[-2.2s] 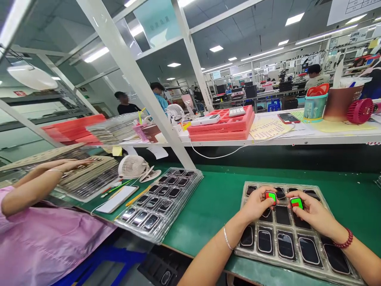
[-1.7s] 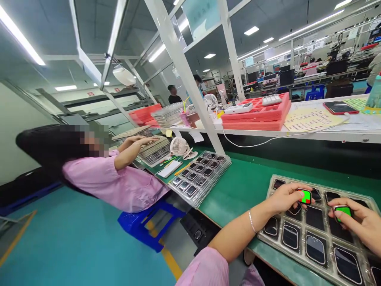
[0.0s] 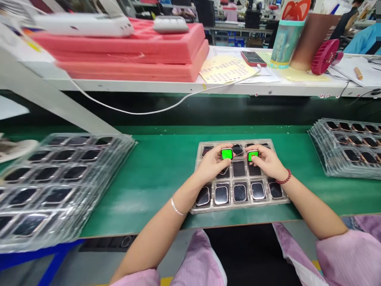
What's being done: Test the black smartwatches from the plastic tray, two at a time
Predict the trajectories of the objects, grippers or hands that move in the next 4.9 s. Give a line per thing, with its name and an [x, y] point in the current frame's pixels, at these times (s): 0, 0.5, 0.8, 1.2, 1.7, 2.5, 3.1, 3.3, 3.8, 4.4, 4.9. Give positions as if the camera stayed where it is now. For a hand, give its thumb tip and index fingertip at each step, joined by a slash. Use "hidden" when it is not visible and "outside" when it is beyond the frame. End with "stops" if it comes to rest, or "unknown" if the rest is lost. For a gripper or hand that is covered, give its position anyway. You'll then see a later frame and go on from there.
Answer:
black smartwatch: [227, 154] [229, 157] [227, 157] [227, 154] [222, 145] [232, 158] stops
black smartwatch: [253, 156] [252, 156] [250, 159] [252, 152] [264, 140] [254, 157] [256, 155] [253, 156] [254, 158] stops
left hand: [233, 163]/[234, 148] [232, 163]/[234, 150] [230, 162]/[234, 150] [228, 165]/[231, 144] [216, 139]/[233, 149] [235, 163]/[237, 150] [235, 162]/[237, 151] [234, 165]/[238, 151] [235, 164]/[237, 151] [236, 161]/[237, 155] [233, 166]/[238, 151]
right hand: [251, 160]/[246, 152] [252, 162]/[244, 151] [251, 163]/[243, 152] [250, 162]/[248, 142] [271, 136]/[252, 146] [250, 163]/[247, 153] [251, 162]/[248, 154] [250, 163]/[246, 153] [249, 163]/[246, 154] [250, 162]/[244, 155] [250, 165]/[245, 156]

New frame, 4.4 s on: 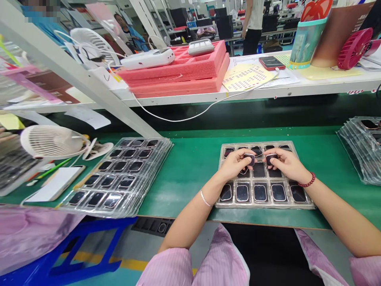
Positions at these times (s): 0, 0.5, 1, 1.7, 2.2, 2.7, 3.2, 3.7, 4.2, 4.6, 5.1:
black smartwatch: [249, 160] [250, 158] [242, 148] outside [252, 186] outside [252, 152] [252, 158] [252, 158] [252, 159] [249, 155]
black smartwatch: [271, 160] [273, 160] [272, 156] [293, 150] hidden [299, 175] [269, 151] [269, 158] stops
left hand: [255, 160]/[255, 155] [252, 165]/[256, 151] [245, 159]/[243, 143] outside [257, 202]/[254, 173] unknown
right hand: [268, 162]/[263, 155] [269, 165]/[264, 156] [270, 162]/[265, 153] [305, 149]/[288, 138] unknown

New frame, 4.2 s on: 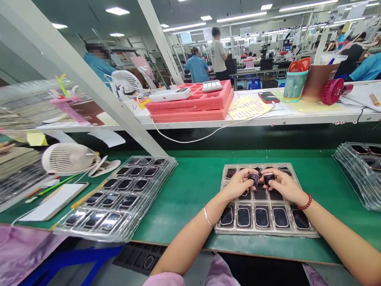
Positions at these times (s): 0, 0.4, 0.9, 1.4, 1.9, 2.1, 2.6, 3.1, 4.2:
left hand: [253, 183]/[258, 174] [256, 181]/[258, 174] [256, 178]/[255, 172] [256, 180]/[255, 171] [256, 181]/[255, 168] [254, 175]/[254, 163] [257, 178]/[257, 165] [258, 180]/[258, 169] [255, 180]/[256, 169]
right hand: [267, 183]/[261, 174] [266, 183]/[261, 174] [266, 182]/[262, 174] [267, 184]/[261, 173] [266, 183]/[261, 171] [269, 177]/[263, 163] [267, 182]/[261, 171] stops

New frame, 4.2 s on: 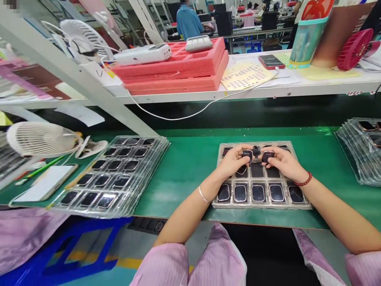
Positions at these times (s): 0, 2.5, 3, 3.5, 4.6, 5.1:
black smartwatch: [246, 156] [257, 169] stops
black smartwatch: [268, 156] [273, 169] stops
black smartwatch: [223, 193] [223, 193] [223, 193] [223, 193] [246, 153] [251, 151]
black smartwatch: hidden [290, 172] [290, 172] [290, 172] [264, 153] [264, 145]
left hand: [252, 158]/[253, 147] [231, 177]/[234, 168] [227, 183]/[228, 176] [224, 193]/[224, 189] [253, 156]/[254, 148] [252, 150]/[254, 140]

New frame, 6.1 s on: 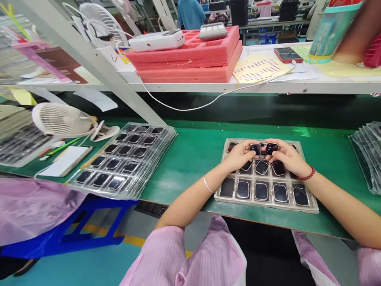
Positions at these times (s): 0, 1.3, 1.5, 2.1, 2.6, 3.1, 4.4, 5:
right hand: [270, 152]/[265, 142] [268, 152]/[264, 149] [267, 152]/[264, 149] [267, 154]/[263, 148] [268, 156]/[264, 150] [271, 160]/[261, 147] [268, 154]/[262, 148] [267, 154]/[261, 151]

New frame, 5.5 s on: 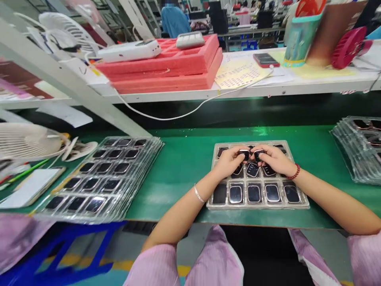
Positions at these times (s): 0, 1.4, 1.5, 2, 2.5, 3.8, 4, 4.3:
left hand: [246, 158]/[250, 151] [244, 157]/[246, 147] [243, 159]/[245, 146] [239, 163]/[247, 146] [240, 163]/[247, 146] [247, 158]/[247, 152] [246, 154]/[247, 153] [244, 152]/[248, 150]

